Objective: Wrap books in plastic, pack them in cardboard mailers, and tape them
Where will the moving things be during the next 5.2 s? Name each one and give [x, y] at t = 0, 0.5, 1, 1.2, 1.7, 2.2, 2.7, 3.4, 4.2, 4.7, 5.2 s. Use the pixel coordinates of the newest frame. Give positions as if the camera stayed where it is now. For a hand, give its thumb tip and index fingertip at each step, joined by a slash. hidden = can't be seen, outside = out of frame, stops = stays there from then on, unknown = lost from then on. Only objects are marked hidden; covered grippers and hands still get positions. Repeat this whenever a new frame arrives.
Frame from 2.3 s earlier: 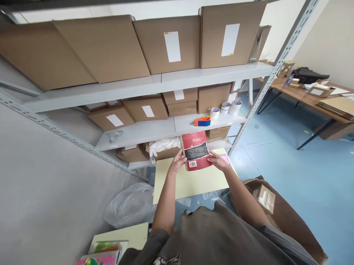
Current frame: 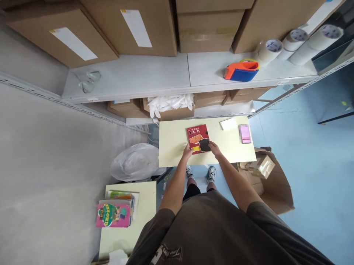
red book: [199, 139] [169, 134] stops
orange and blue tape dispenser: [242, 71] [242, 71] [242, 71] [242, 71] [242, 71] [238, 72] [237, 114] [240, 149] [241, 152] stops
left hand: [195, 148]/[191, 142] [168, 143]/[164, 138] unknown
right hand: [208, 143]/[206, 141] [174, 145]/[173, 137] [193, 134]/[193, 125] [215, 127]/[216, 119] [250, 85]/[248, 71] [239, 80]/[238, 73] [236, 121]/[236, 117] [236, 149]/[237, 147] [168, 162]/[164, 155] [140, 166]/[137, 160] [152, 167]/[151, 163]

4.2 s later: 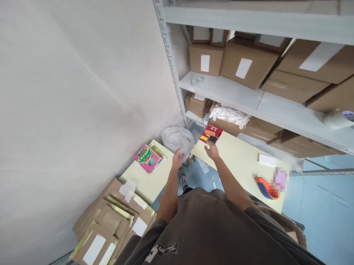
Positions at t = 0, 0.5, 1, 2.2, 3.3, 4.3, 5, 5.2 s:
clear plastic wrap sheet: hidden hidden hidden hidden [180, 140] [220, 155] [222, 161] [224, 162]
left hand: [185, 152]/[182, 148] [169, 143]/[169, 139] [178, 149]/[176, 150] [172, 141]/[170, 134] [174, 140]/[174, 133] [210, 149]/[214, 150] [212, 149]/[211, 148] [217, 158]/[218, 155]
right hand: [205, 146]/[204, 141] [183, 138]/[182, 134] [181, 148]/[181, 146] [176, 151]/[176, 149] [175, 138]/[175, 137] [236, 160]/[235, 159] [238, 169]/[240, 172] [239, 172]/[241, 174]

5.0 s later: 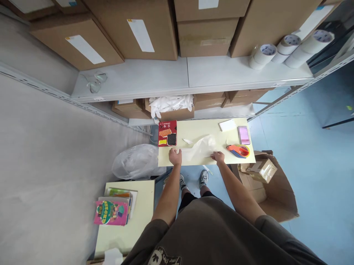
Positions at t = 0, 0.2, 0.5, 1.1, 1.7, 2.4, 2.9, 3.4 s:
red book: [168, 133] [168, 133] [168, 133] [168, 133] [167, 135] [155, 137] [185, 149] [186, 147]
clear plastic wrap sheet: [197, 149] [199, 148] [197, 148] [194, 150] [205, 149] stops
left hand: [179, 150]/[177, 149] [189, 155]/[188, 150] [189, 160]/[188, 148] [187, 162]/[183, 152] [165, 146]/[161, 139] [149, 148]/[148, 142] [177, 157]/[178, 152] [180, 156]/[179, 155]
right hand: [212, 151]/[215, 152] [215, 153]/[217, 152] [206, 155]/[207, 146] [205, 156]/[205, 145] [176, 142]/[178, 134] [162, 142]/[165, 134] [189, 154]/[193, 151] [192, 158]/[192, 149]

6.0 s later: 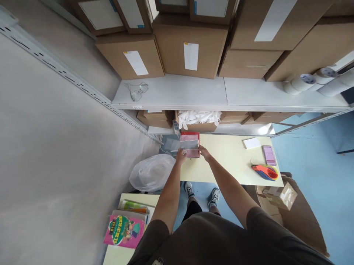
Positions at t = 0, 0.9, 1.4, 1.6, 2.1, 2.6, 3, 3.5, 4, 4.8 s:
clear plastic wrap sheet: [187, 145] [193, 150] stops
left hand: [188, 151]/[187, 148] [179, 192]/[175, 183] outside outside outside outside outside outside outside outside
right hand: [196, 147]/[194, 145] [203, 168]/[197, 158] outside outside outside outside outside outside outside outside

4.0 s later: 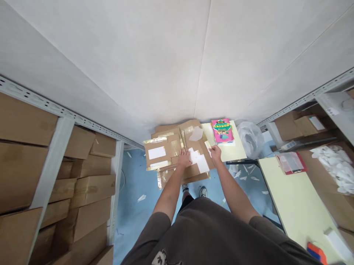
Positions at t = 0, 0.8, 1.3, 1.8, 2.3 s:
cardboard mailer box with white labels: [197, 148] [220, 137] [230, 136] [276, 157] [341, 190]
left hand: [190, 163]/[190, 153] [189, 164]/[192, 156] [208, 150]/[206, 146] [243, 153]/[237, 147] [300, 171]/[296, 162]
right hand: [209, 148]/[211, 150] [238, 145]/[242, 147] [261, 156]/[262, 151] [310, 196]/[308, 181] outside

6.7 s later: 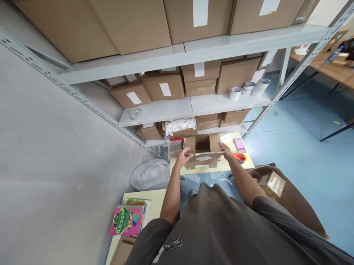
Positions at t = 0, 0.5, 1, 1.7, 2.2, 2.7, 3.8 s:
orange and blue tape dispenser: [240, 158] [240, 158] [240, 158] [240, 158] [236, 155] [240, 156] [212, 151]
cardboard mailer box with white labels: [203, 151] [202, 152] [201, 151] [203, 153] [206, 152] [209, 153] [211, 156]
left hand: [192, 155]/[191, 149] [192, 151]/[182, 144] [192, 146]/[190, 142] [196, 150]/[193, 144] [197, 148]/[195, 143] [198, 148]/[195, 145] [199, 148]/[197, 147]
right hand: [220, 143]/[218, 143] [218, 150]/[218, 145] unknown

